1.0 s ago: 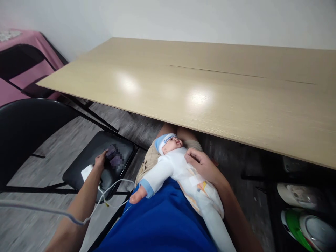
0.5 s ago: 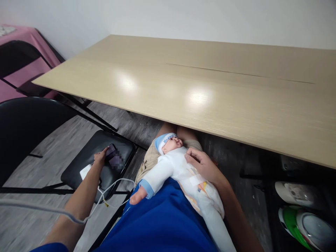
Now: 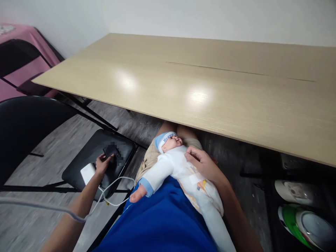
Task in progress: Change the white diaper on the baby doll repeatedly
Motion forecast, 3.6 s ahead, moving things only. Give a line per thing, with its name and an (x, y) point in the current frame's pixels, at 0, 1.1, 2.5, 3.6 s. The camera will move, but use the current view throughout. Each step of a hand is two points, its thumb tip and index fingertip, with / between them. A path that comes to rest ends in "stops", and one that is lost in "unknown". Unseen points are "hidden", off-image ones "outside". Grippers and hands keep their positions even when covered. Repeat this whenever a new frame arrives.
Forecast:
left hand: (112, 154)/(106, 153) (114, 156)/(105, 154) (111, 160)/(108, 153) (115, 157)/(105, 154)

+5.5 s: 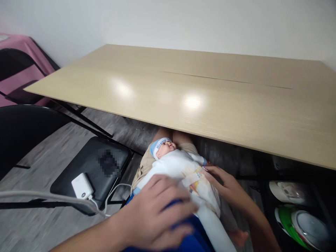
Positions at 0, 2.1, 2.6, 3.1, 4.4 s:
baby doll in white outfit: (177, 172) (182, 166) (174, 166) (174, 175) (182, 190)
white diaper: (198, 188) hidden hidden (193, 156) hidden

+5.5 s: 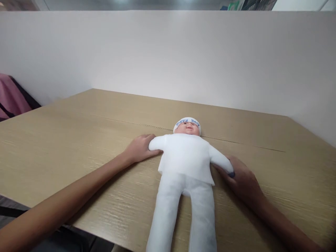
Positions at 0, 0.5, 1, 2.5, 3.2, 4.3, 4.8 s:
baby doll in white outfit: (186, 165) (187, 136) (187, 134) (184, 139) stops
left hand: (161, 150)/(154, 145) (163, 133)/(159, 125) (157, 133)/(154, 118) outside outside outside outside
right hand: (217, 164)/(219, 159) (210, 141)/(213, 135) (214, 143)/(218, 132) outside outside outside outside

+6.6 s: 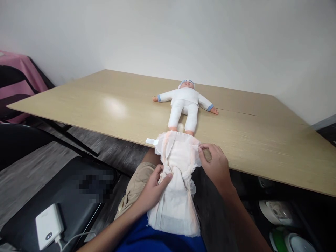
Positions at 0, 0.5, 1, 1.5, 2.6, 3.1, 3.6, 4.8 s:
baby doll in white outfit: (185, 98) (185, 98) (185, 98) (185, 98) (195, 87) (185, 88) (186, 95) (185, 95)
white diaper: (177, 181) (178, 183) (176, 169) (179, 148) (182, 137) hidden hidden (180, 119)
left hand: (172, 172)/(170, 172) (172, 173)/(171, 174) (169, 165)/(167, 167) (173, 126)/(196, 128) (200, 88)/(201, 83) (198, 97)/(202, 91) (185, 115)/(194, 111) (170, 127)/(175, 122)
right hand: (200, 149)/(199, 150) (217, 156)/(227, 152) (172, 153)/(172, 138) (174, 153)/(175, 139) (176, 117)/(176, 110) unknown

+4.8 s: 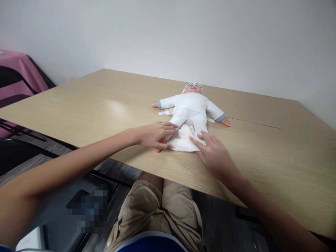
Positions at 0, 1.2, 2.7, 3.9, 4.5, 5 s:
white diaper: (184, 139) (193, 122) (194, 129) (187, 123) (188, 123) (189, 123)
left hand: (171, 147)/(178, 138) (186, 104)/(181, 112) (210, 126)/(207, 113) (167, 119)/(162, 119) (182, 104)/(173, 110) (185, 106)/(184, 109)

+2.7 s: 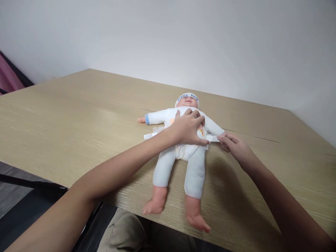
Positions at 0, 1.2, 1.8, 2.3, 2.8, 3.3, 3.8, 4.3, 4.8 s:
white diaper: (188, 146) (180, 139) (182, 139) (183, 139) (181, 144) (183, 141) stops
left hand: (207, 143)/(203, 127) (158, 132)/(152, 131) (174, 117)/(164, 124) (177, 119)/(176, 122) (184, 126)/(179, 126) (177, 162)/(169, 155) (178, 157)/(171, 151) (174, 157)/(171, 154) (176, 152)/(168, 140)
right hand: (215, 134)/(221, 144) (182, 127)/(178, 119) (175, 128)/(175, 115) (182, 121)/(179, 113) (188, 127)/(185, 115) (186, 166)/(188, 164) (182, 161)/(184, 159) (180, 166)/(184, 157) (182, 158)/(191, 150)

